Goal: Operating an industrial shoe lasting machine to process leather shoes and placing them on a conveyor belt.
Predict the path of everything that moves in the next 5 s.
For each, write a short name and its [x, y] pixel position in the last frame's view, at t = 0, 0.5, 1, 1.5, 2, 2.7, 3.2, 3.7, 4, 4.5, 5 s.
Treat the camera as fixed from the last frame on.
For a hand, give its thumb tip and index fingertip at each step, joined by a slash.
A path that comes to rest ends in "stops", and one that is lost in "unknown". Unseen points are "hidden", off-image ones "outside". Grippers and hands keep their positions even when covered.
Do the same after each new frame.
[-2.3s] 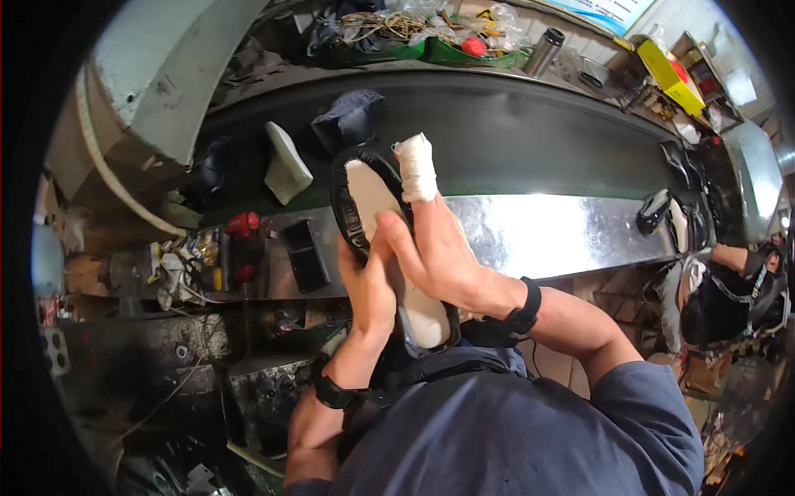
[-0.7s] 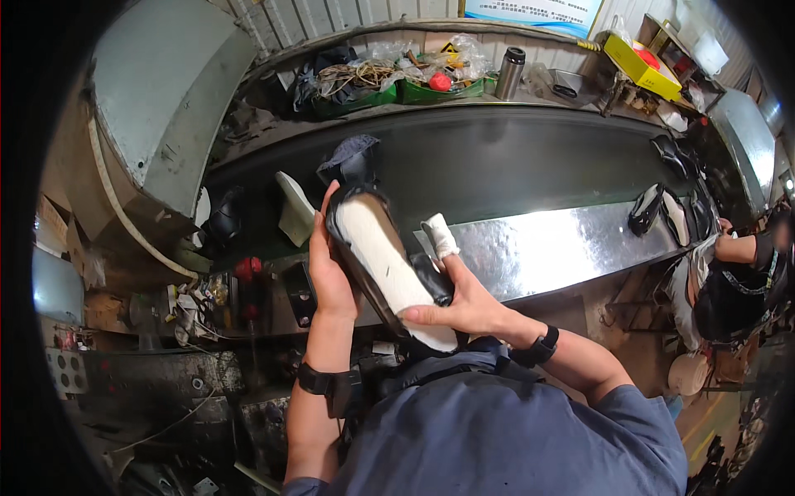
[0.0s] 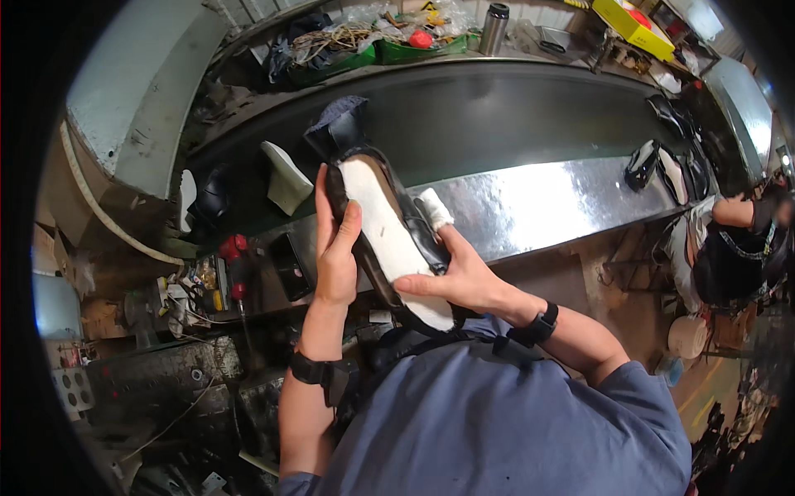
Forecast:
black leather shoe with white insole: [390, 242] [403, 274] [422, 278] [420, 276] [423, 276] [416, 267] [530, 123] [567, 116] stops
black leather shoe upper: [339, 126] [339, 126] [339, 126] [339, 126] [339, 126] [339, 126] [339, 126] [372, 105] [418, 118] [484, 215] [490, 179]
pale green shoe last: [286, 179] [286, 179] [286, 179] [286, 179] [286, 179] [286, 179] [286, 179] [286, 179] [286, 179] [332, 152] [407, 190]
left hand: [347, 197]/[332, 165] [349, 204]/[363, 193] [376, 205]/[386, 183] [382, 196]/[386, 187] [379, 193]/[385, 186] [376, 189]/[381, 184] [350, 268]/[350, 264] [349, 308]/[337, 294] [347, 238]/[327, 223] [368, 179]/[322, 171] [415, 258]/[431, 233]
right hand: [399, 283]/[415, 229] [411, 316]/[421, 262] [403, 208]/[390, 173] [399, 215]/[393, 186] [404, 237]/[399, 212] [421, 288]/[420, 266] [509, 132]/[513, 136] [381, 140]/[400, 133] [463, 134]/[458, 131] [515, 266]/[518, 249] [536, 222]/[515, 224]

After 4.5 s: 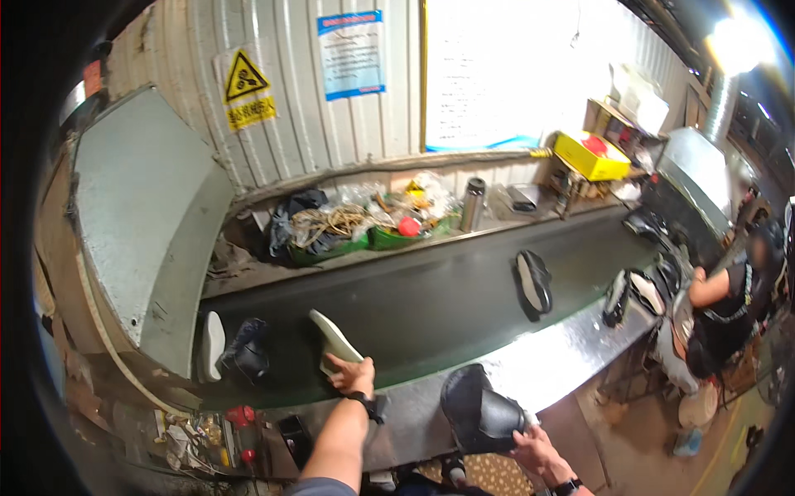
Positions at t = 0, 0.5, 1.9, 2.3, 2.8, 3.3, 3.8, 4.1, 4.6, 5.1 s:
black leather shoe upper: [482, 412] [492, 395] [444, 421] [426, 433] outside hidden hidden hidden hidden hidden
pale green shoe last: [337, 345] [441, 420] [470, 434] [458, 450] hidden hidden hidden hidden hidden hidden
left hand: [369, 365]/[325, 355] [422, 440]/[435, 420] [425, 402]/[396, 401] [395, 406]/[387, 414] outside unknown
right hand: [512, 433]/[514, 417] [527, 392]/[509, 397] [477, 468]/[469, 433] [476, 466]/[462, 423] outside unknown

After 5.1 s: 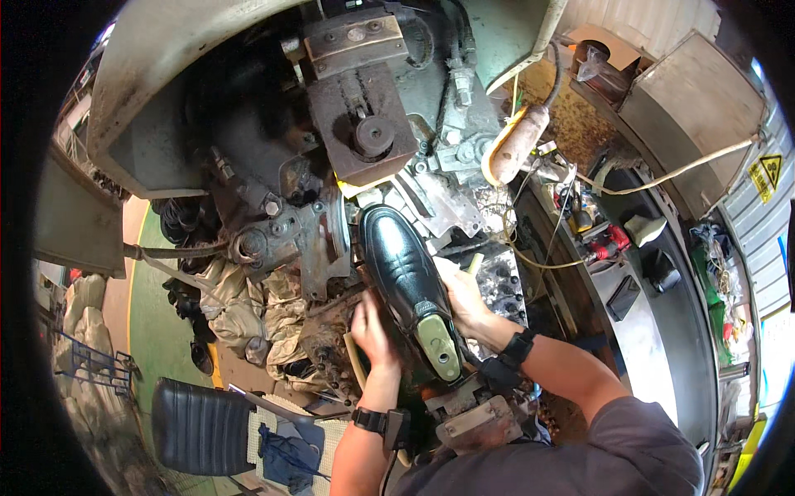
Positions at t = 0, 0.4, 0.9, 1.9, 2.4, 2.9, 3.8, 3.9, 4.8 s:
black leather shoe upper: [404, 275] [404, 268] [405, 266] [413, 291] stops
pale green shoe last: [437, 345] [440, 339] [438, 329] [451, 336] stops
black leather shoe upper: [661, 269] [661, 269] [661, 269] [661, 269] [661, 269] [680, 299] [677, 420] [677, 420] [673, 392]
pale green shoe last: [643, 229] [643, 229] [643, 229] [643, 229] [643, 229] [643, 229] [656, 256] [664, 269] [692, 362]
left hand: [360, 300]/[369, 293] [342, 361]/[330, 349] [372, 301]/[391, 286] outside unknown
right hand: [437, 264]/[427, 267] [514, 270]/[505, 277] [450, 259]/[419, 268] [568, 313]/[564, 306] [654, 315]/[652, 317] [674, 312]/[672, 316] [649, 460]/[645, 459] [649, 460]/[645, 458] [636, 438]/[652, 429]

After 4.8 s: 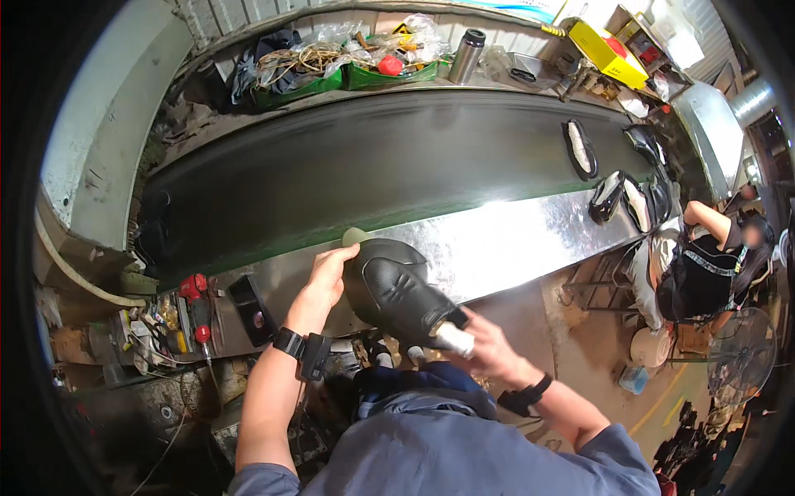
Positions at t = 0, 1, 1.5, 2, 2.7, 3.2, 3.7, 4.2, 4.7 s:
black leather shoe upper: [400, 293] [382, 294] [383, 320] [307, 435] outside outside outside stops
pale green shoe last: [360, 242] [416, 327] [432, 358] [387, 454] outside outside outside outside outside
left hand: [353, 236]/[364, 245] [366, 258]/[339, 255] [338, 274]/[329, 282] [215, 457]/[220, 448] outside outside outside outside outside
right hand: [452, 347]/[448, 328] [422, 349]/[417, 301] [420, 306]/[417, 268] [296, 417]/[275, 395] outside outside outside outside [230, 485]/[227, 471]

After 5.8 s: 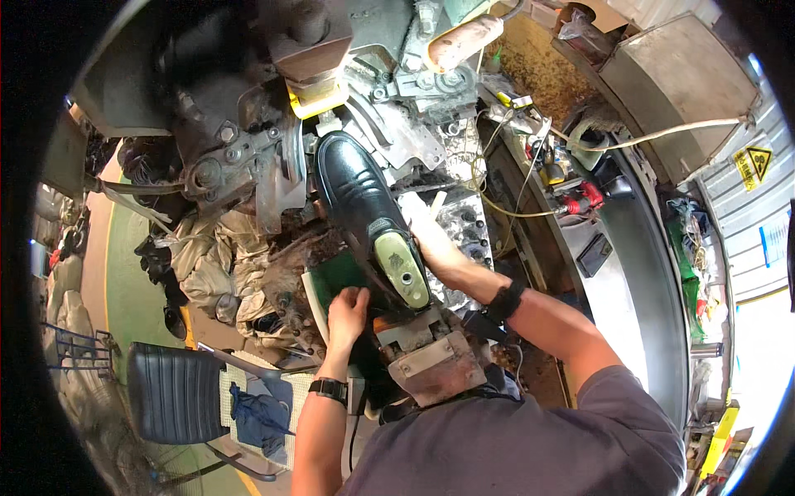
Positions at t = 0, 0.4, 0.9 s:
black leather shoe upper: hidden [383, 357] [300, 390]
left hand: [365, 293]/[359, 292] [388, 334]/[378, 308] [218, 357]/[230, 320]
right hand: [401, 214]/[399, 202] [457, 252]/[458, 245] [429, 433]/[404, 389]

